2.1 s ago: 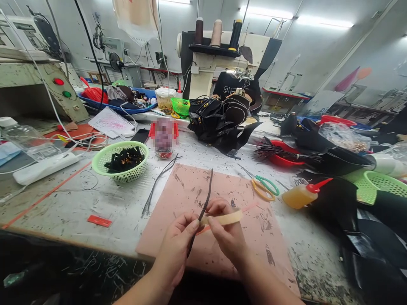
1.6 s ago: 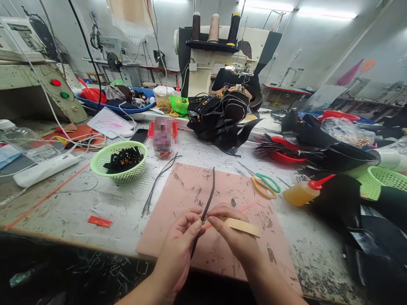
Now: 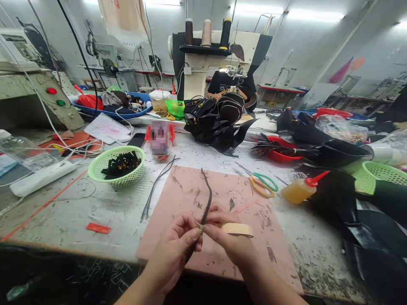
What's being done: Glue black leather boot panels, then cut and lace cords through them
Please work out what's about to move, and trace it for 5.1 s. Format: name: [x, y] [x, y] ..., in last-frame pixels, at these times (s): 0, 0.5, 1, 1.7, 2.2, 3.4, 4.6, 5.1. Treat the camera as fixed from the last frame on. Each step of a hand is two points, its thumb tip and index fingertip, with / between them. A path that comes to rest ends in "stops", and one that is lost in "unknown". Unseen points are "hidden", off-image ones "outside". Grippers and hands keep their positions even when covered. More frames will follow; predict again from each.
long black braided cord: [205, 216] [214, 218] [217, 226] [216, 233] [194, 225] [198, 196] [156, 200] [149, 200]
roll of beige masking tape: [237, 230] [238, 231] [237, 230] [235, 228] [241, 234] [231, 191] stops
scissors with yellow and green handles: [258, 181] [258, 181] [258, 181] [258, 181] [258, 181] [250, 173] [186, 234] [176, 230]
left hand: [203, 228]/[195, 232] [203, 226]/[200, 230] [204, 225]/[201, 235] [209, 234]/[208, 241] [207, 245]/[204, 243] [197, 210]/[194, 215] [152, 210]/[154, 214] [144, 209]/[146, 214]
right hand: [202, 227]/[203, 231] [203, 223]/[202, 228] [204, 225]/[205, 231] [208, 235]/[203, 237] [206, 238]/[211, 240] [246, 180]/[249, 181] [180, 246]/[178, 236] [170, 240]/[171, 238]

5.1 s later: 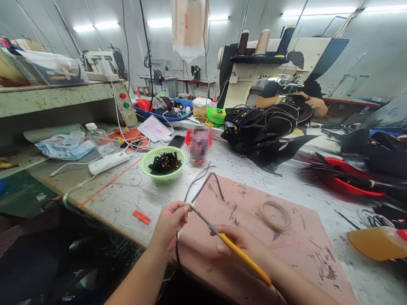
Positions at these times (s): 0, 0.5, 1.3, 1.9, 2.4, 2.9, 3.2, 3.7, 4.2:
long black braided cord: [194, 199] [185, 200] [244, 241] [243, 244] [260, 248] [258, 249] [260, 235] [225, 211] [248, 225]
roll of beige masking tape: [275, 214] [275, 214] [275, 214] [275, 214] [275, 214] [275, 214] [275, 214] [275, 214] [282, 233]
scissors with yellow and green handles: [226, 241] [220, 189] [371, 220] [329, 224] [332, 231] [328, 233] [326, 213] [299, 202] [324, 212]
right hand: [215, 248]/[211, 244] [222, 190]/[214, 182] [335, 221]/[341, 202] [322, 228]/[319, 212] [320, 234]/[319, 218] [320, 236]/[321, 220] [319, 215]/[316, 198] [301, 205]/[299, 197] [276, 235]/[278, 234]

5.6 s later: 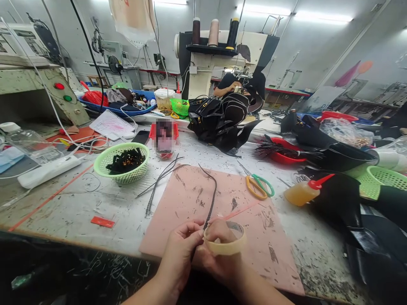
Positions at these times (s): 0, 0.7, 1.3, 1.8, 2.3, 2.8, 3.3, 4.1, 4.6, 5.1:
long black braided cord: [209, 217] [197, 211] [201, 214] [202, 217] [204, 218] [209, 225] [209, 220] [193, 210] [181, 204] [142, 206]
roll of beige masking tape: [225, 239] [238, 234] [228, 232] [233, 230] [232, 232] [230, 231] [226, 232] [234, 176] [236, 180] [236, 180]
scissors with yellow and green handles: [256, 183] [256, 183] [256, 183] [256, 183] [256, 183] [256, 183] [256, 183] [256, 183] [253, 183] [249, 189]
left hand: [206, 230]/[201, 237] [192, 222]/[187, 225] [197, 226]/[193, 232] [198, 232]/[199, 233] [203, 233]/[195, 236] [200, 233]/[196, 241] [200, 239]/[197, 247] [188, 223]/[185, 232] [175, 218]/[177, 223] [140, 207]/[141, 210]
right hand: [207, 242]/[210, 246] [214, 225]/[212, 228] [199, 227]/[209, 221] [199, 228]/[203, 231] [202, 231]/[203, 236] [202, 230]/[200, 233] [197, 235]/[198, 238] [227, 183]/[227, 184] [262, 188]/[262, 180] [248, 191]/[248, 175]

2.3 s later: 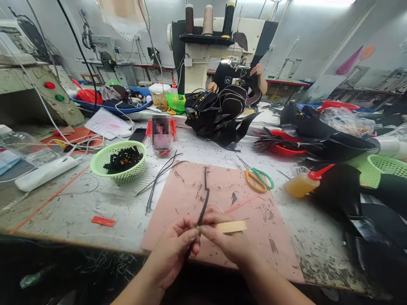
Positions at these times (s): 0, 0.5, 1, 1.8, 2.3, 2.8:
long black braided cord: [202, 214] [207, 220] [208, 216] [191, 206] [179, 201] [140, 204]
roll of beige masking tape: [231, 227] [228, 225] [225, 226] [233, 171] [234, 174] [234, 174]
scissors with yellow and green handles: [255, 177] [255, 177] [255, 177] [255, 177] [252, 177] [247, 183]
left hand: [201, 229]/[194, 232] [198, 229]/[195, 236] [199, 235]/[196, 243] [187, 219]/[184, 228] [174, 215]/[176, 220] [137, 206]/[139, 208]
right hand: [201, 227]/[201, 232] [201, 226]/[198, 229] [196, 231]/[197, 233] [226, 178]/[226, 179] [261, 181]/[261, 173] [247, 185]/[246, 169]

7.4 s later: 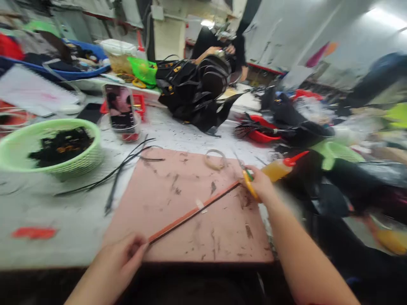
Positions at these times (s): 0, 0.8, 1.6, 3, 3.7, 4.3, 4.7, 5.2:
long black braided cord: [194, 214] [159, 198] [170, 190] [178, 209] [182, 209] [187, 217] stops
roll of beige masking tape: [215, 159] [215, 159] [217, 185] [218, 232] [220, 232] [216, 227] stops
scissors with yellow and green handles: [248, 179] [244, 146] [239, 163] stops
right hand: [242, 181]/[242, 170] [235, 151]/[242, 138] [201, 188]/[202, 188] [176, 231]/[185, 224] [180, 225]/[180, 230] [176, 233]/[179, 233] [177, 241]/[173, 243] [176, 229]/[174, 237]

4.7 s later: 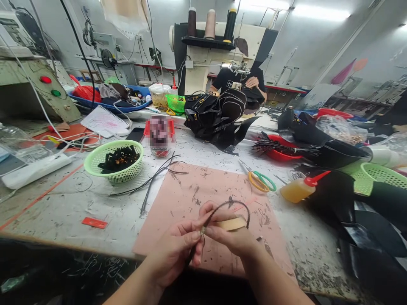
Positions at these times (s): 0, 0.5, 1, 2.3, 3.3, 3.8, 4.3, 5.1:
long black braided cord: [211, 214] [213, 218] [195, 199] [143, 208] [167, 225] [208, 225] [210, 222] [220, 221]
roll of beige masking tape: [230, 224] [232, 228] [234, 182] stops
scissors with yellow and green handles: [257, 179] [257, 179] [257, 179] [183, 226] [177, 212] [268, 192] [264, 192] [267, 195]
left hand: [205, 231]/[204, 237] [205, 229]/[202, 240] [191, 217]/[186, 223] [145, 208]/[145, 213] [170, 227]/[165, 228] unknown
right hand: [205, 229]/[201, 232] [202, 226]/[200, 232] [229, 184]/[231, 187] [177, 238]/[174, 226] [170, 227]/[165, 204] [263, 196]/[260, 183] [261, 196]/[260, 185] [263, 202]/[263, 190]

